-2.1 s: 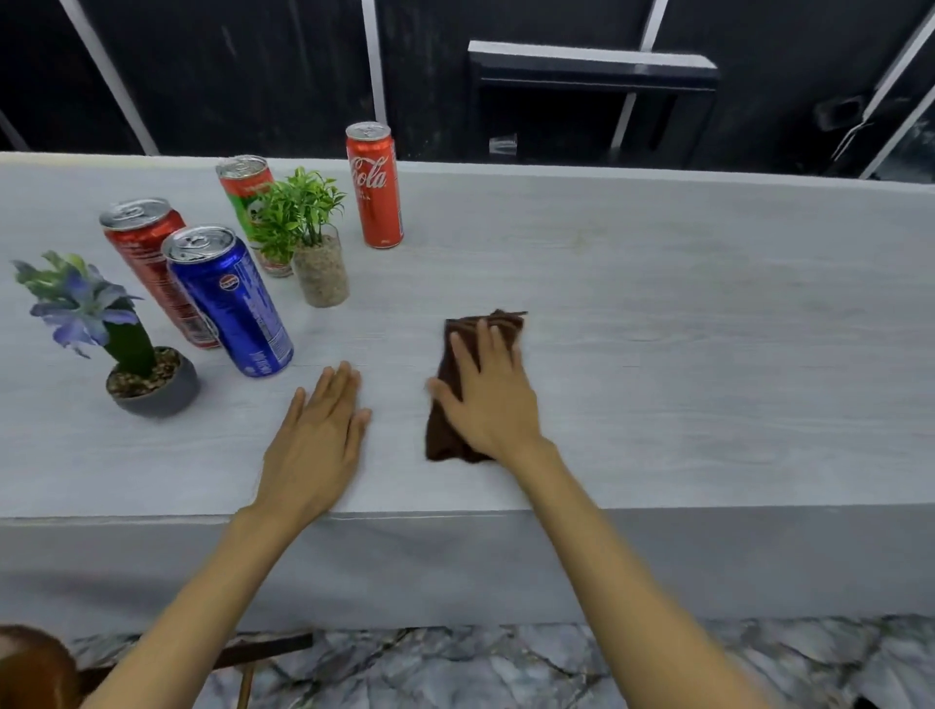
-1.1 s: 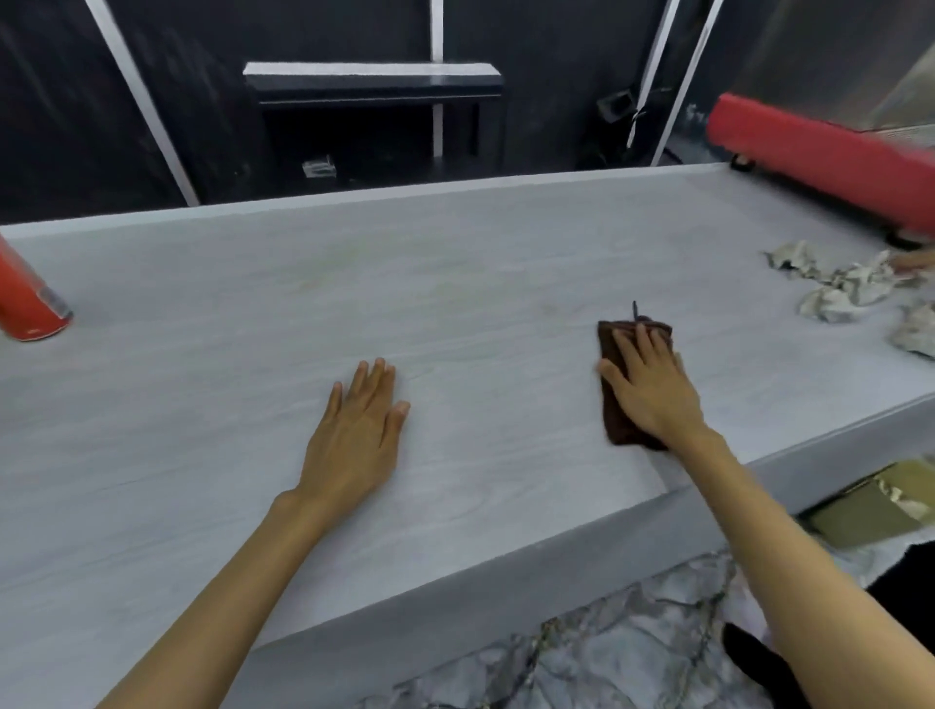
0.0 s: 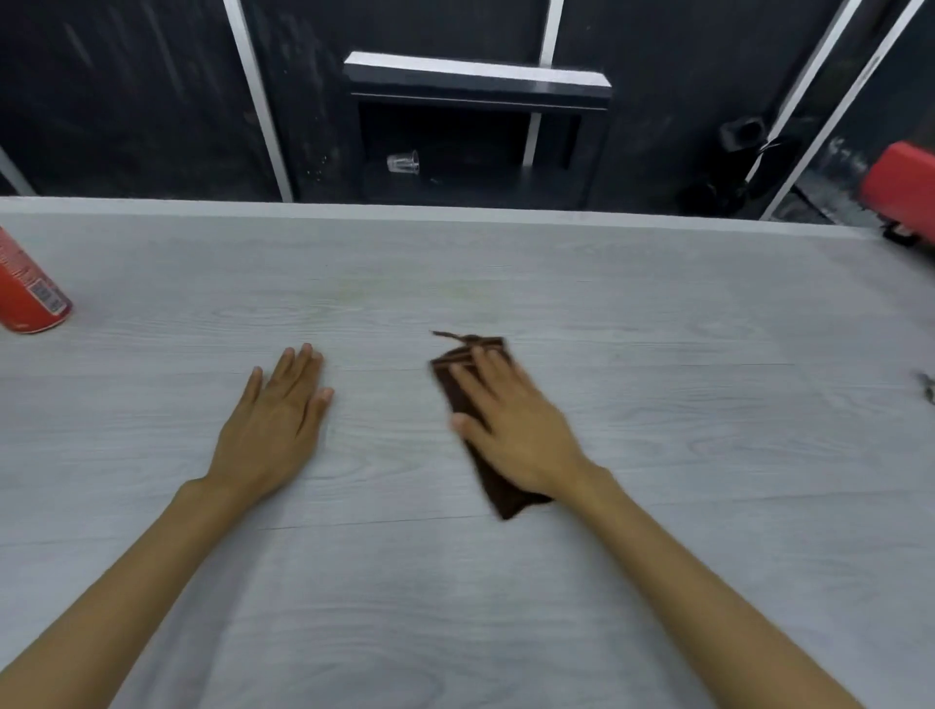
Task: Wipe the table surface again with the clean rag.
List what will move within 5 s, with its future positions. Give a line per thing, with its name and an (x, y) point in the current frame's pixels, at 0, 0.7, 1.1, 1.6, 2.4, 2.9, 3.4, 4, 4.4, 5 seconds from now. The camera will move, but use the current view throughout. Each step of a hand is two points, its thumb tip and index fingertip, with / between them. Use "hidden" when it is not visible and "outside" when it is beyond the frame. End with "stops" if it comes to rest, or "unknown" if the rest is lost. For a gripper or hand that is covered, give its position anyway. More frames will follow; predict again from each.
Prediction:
dark brown rag: (486, 427) (485, 367) (392, 285) (405, 260) (323, 384) (368, 389) (388, 382) (358, 310) (176, 421) (177, 422)
left hand: (324, 391)/(314, 347) (298, 382)/(271, 349) (298, 380)/(270, 343) (292, 378)/(257, 343) (225, 438)/(208, 388) (176, 460)/(175, 405) (79, 496)/(78, 434) (14, 485)/(4, 432) stops
right hand: (457, 408)/(462, 354) (454, 361)/(439, 319) (362, 279)/(363, 251) (374, 253)/(373, 229) (292, 381)/(272, 343) (333, 372)/(350, 330) (353, 361)/(384, 325) (325, 299)/(336, 270) (140, 437)/(106, 396) (137, 437)/(105, 394)

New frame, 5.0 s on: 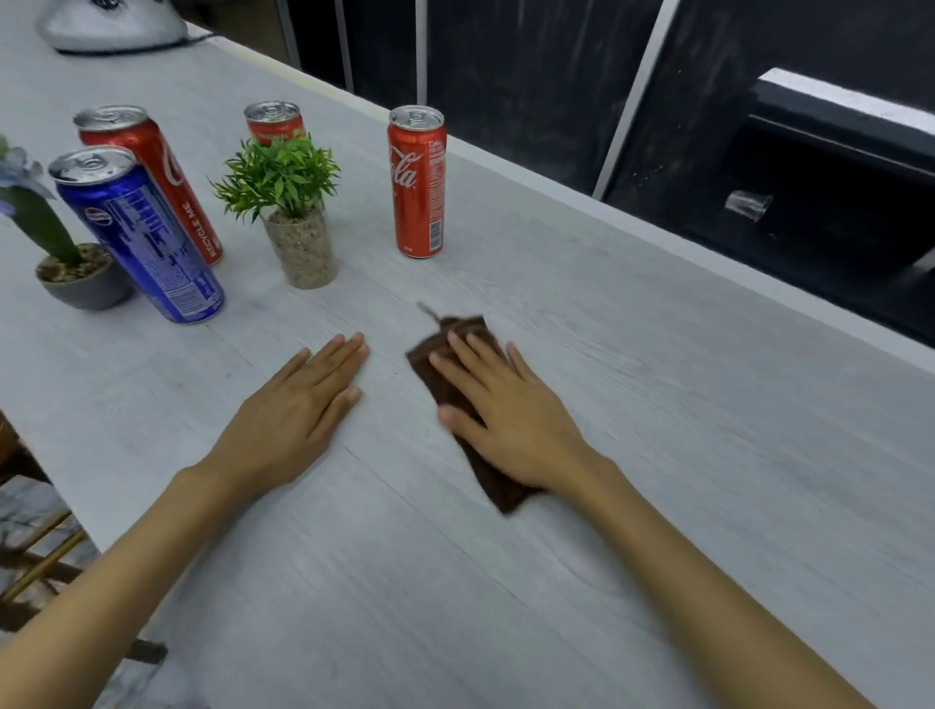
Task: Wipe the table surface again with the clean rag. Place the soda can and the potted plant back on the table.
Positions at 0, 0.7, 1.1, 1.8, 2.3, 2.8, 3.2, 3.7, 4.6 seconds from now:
dark brown rag: (475, 412) (394, 523) (384, 372) (321, 412) (100, 403) (105, 393) stops
blue Pepsi can: (140, 237) (140, 237) (140, 237) (140, 237) (140, 237) (166, 238) (197, 215) (619, 329) outside
blue flower in grey pot: (61, 249) (61, 249) (61, 249) (61, 249) (61, 249) (86, 241) (119, 241) (452, 288) (849, 292)
left hand: (355, 391)/(363, 337) (313, 390)/(334, 339) (161, 402)/(207, 345) (144, 372)/(174, 341) (87, 331)/(47, 257) (106, 298)/(95, 242) (135, 305)/(139, 240) (444, 368)/(452, 295) (846, 348)/(816, 304)
right hand: (441, 404)/(436, 347) (358, 494)/(385, 418) (370, 340)/(414, 310) (308, 369)/(361, 331) (108, 359)/(185, 319) (97, 271)/(197, 236) (132, 242)/(211, 217) (535, 342)/(641, 331) (924, 356)/outside

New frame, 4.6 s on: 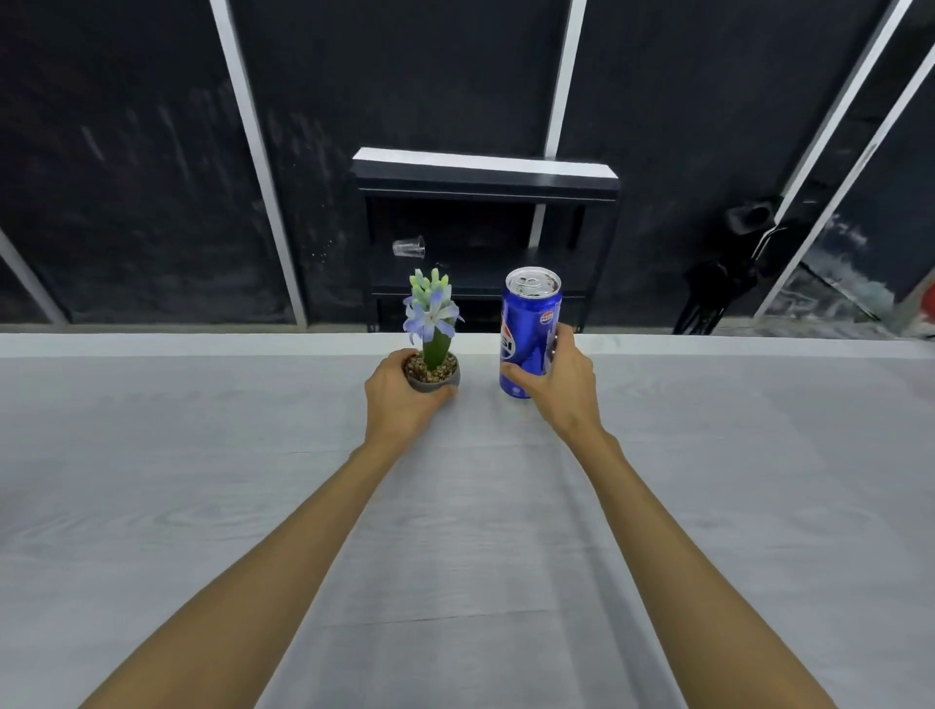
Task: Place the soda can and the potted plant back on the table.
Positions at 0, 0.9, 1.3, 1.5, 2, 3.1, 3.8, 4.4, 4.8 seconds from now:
blue Pepsi can: (529, 330) (527, 353) stops
green leafy plant in clear pot: outside outside outside outside outside (187, 346) (199, 349) stops
red Coca-Cola can: outside outside outside outside outside (317, 337) (326, 339) stops
left hand: (457, 382)/(424, 355) (101, 567)/(67, 519) outside outside outside (220, 379)/(175, 354) outside outside outside
right hand: (501, 362)/(539, 329) (472, 407)/(497, 382) outside/(15, 484) outside outside (276, 369)/(336, 329) outside outside outside

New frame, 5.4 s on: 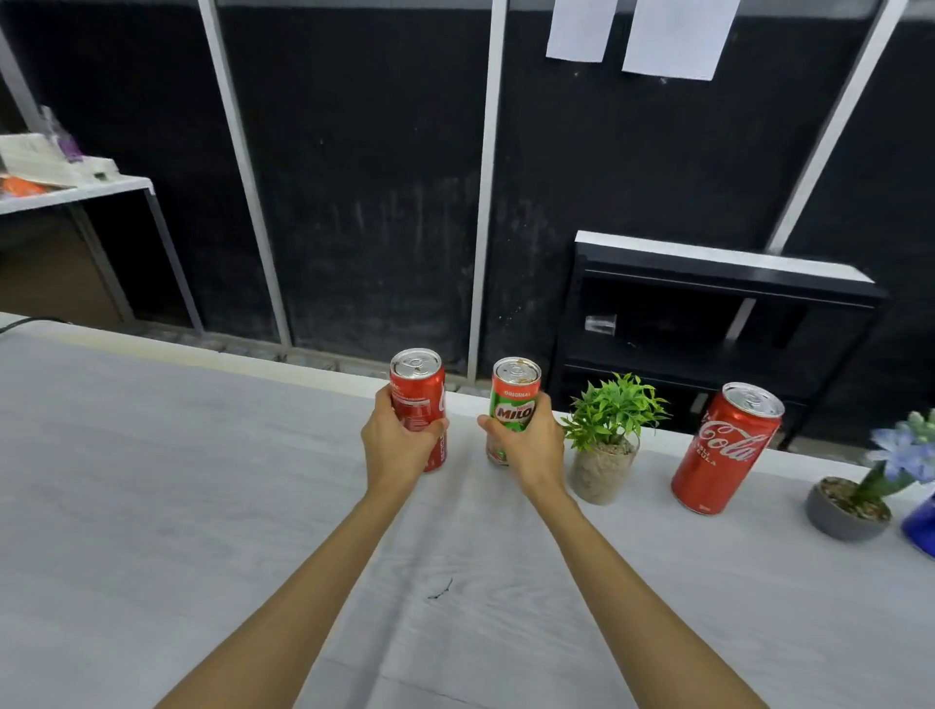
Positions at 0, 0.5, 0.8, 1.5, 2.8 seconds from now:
left hand: (447, 417)/(402, 387) (435, 439)/(391, 405) (334, 642)/(338, 606) outside unknown
right hand: (477, 417)/(515, 395) (490, 445)/(533, 419) (408, 582)/(414, 553) outside unknown

